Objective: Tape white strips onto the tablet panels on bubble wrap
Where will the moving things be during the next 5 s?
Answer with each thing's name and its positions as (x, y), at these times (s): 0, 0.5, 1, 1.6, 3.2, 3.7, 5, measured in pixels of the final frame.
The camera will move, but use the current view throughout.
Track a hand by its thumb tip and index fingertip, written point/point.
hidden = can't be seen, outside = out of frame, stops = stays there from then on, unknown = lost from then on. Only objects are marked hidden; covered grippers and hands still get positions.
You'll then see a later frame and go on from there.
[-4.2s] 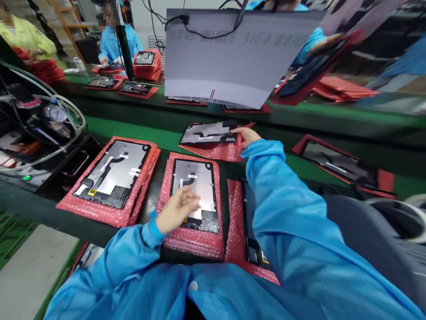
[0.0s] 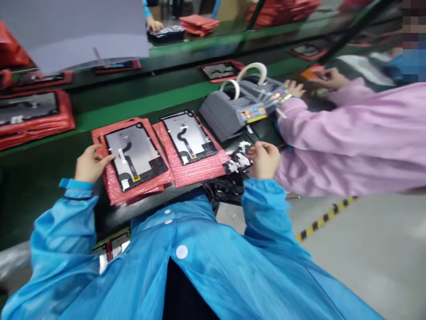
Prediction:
white tape strip: (250, 130) (258, 127) (133, 141) (130, 141) (133, 136) hidden hidden
white tape strip: hidden hidden hidden hidden (256, 128) (174, 141) (159, 147)
white tape strip: hidden hidden hidden hidden (270, 123) (183, 120) (162, 130)
left hand: (115, 156)/(105, 147) (121, 149)/(124, 149) (131, 158)/(136, 148) (132, 158)/(136, 146) (111, 127)/(115, 124) (170, 140)/(165, 143) (151, 148)/(152, 153)
right hand: (255, 140)/(255, 147) (259, 125)/(256, 132) (133, 138)/(138, 141) (134, 138)/(137, 142) (257, 125)/(267, 127) (173, 139)/(184, 126) (157, 147)/(160, 134)

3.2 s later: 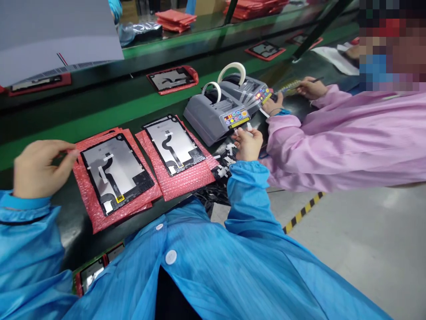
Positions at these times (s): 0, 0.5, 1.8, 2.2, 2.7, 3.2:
white tape strip: (237, 132) (153, 156) (141, 160) stops
white tape strip: (249, 126) (160, 134) (143, 141) (145, 141) (135, 154) (137, 157)
left hand: (79, 151)/(85, 146) (147, 158)/(144, 158) (133, 162)/(134, 167) (131, 159)/(128, 160) (130, 155)/(127, 160) (129, 160)/(131, 164)
right hand: (237, 129)/(247, 130) (151, 155)/(162, 139) (140, 160)/(141, 145) (142, 158)/(144, 145) (135, 156)/(139, 154) (136, 156)/(140, 157)

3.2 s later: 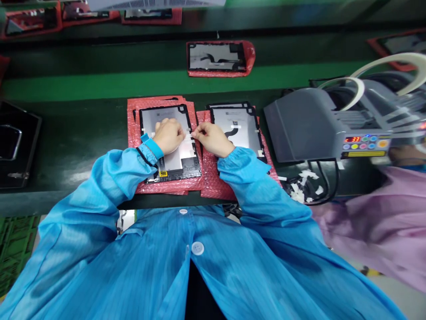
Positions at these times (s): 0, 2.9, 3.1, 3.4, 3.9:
tablet panel on red bubble wrap: (216, 57) (165, 56) (167, 65) (175, 92) (164, 137)
left hand: (181, 135)/(180, 140) (140, 108)/(137, 106) (144, 83)/(143, 89) (147, 88)/(148, 86) (143, 135)/(135, 126)
right hand: (190, 134)/(194, 137) (182, 54)/(185, 50) unknown

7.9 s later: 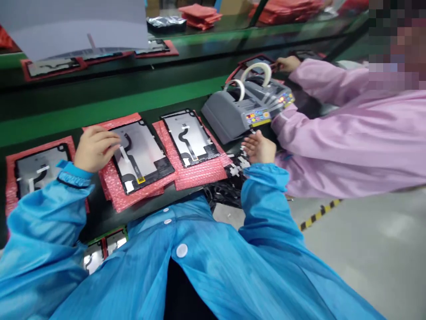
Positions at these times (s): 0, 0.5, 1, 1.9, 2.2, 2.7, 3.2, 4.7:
white tape strip: (253, 132) (180, 129) (146, 144) hidden hidden hidden hidden hidden
white tape strip: hidden hidden hidden (241, 139) (257, 131) (256, 131) (200, 139) (163, 147)
white tape strip: hidden hidden hidden hidden hidden (269, 128) (209, 119) (167, 131)
left hand: (120, 146)/(124, 145) (131, 161)/(133, 151) (133, 160)/(134, 151) (131, 156)/(133, 146) (145, 146)/(144, 136) (143, 143)/(142, 141) (171, 144)/(168, 139) (156, 147)/(155, 152)
right hand: (256, 129)/(254, 138) (166, 127)/(171, 133) (135, 139)/(138, 142) (240, 138)/(238, 149) (258, 129)/(258, 136) (258, 129)/(268, 131) (195, 141)/(207, 127) (160, 149)/(166, 133)

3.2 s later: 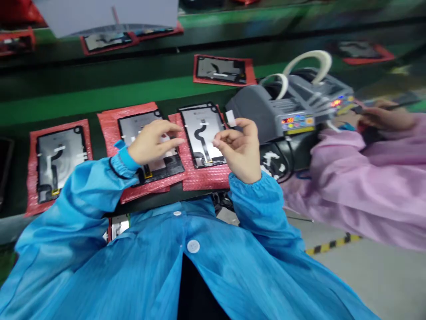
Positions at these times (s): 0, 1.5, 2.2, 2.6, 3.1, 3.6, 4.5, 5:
tablet panel on red bubble wrap: (150, 147) (150, 147) (150, 147) (150, 147) (150, 147) (148, 149) (134, 151) (53, 154)
white tape strip: (216, 140) (173, 143) (167, 141) (167, 141) (167, 141) (167, 141) (167, 141) hidden
white tape strip: (230, 117) (181, 125) (172, 134) (170, 137) (171, 139) (163, 134) (163, 134) hidden
left hand: (182, 143)/(179, 136) (166, 142)/(164, 147) (165, 132)/(162, 136) (163, 134)/(160, 140) (164, 138)/(161, 139) (113, 148)/(109, 155) (101, 151)/(106, 156) (30, 162)/(34, 154)
right hand: (210, 142)/(227, 127) (171, 143)/(179, 128) (168, 141)/(172, 137) (169, 136)/(172, 138) (169, 139)/(173, 140) (161, 143)/(164, 137) (143, 138)/(143, 129) unknown

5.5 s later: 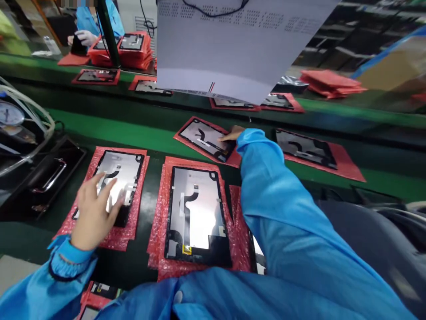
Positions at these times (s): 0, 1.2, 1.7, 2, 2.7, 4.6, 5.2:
tablet panel on red bubble wrap: (306, 148) (306, 148) (306, 148) (306, 148) (306, 148) (239, 149) (199, 211)
white tape strip: hidden hidden outside outside (195, 187) (190, 195) hidden
left hand: (119, 198)/(119, 176) (171, 184)/(164, 176) (188, 203)/(190, 194) (183, 208)/(189, 195) (181, 213)/(193, 197) (215, 144)/(218, 155) (187, 201)/(170, 165)

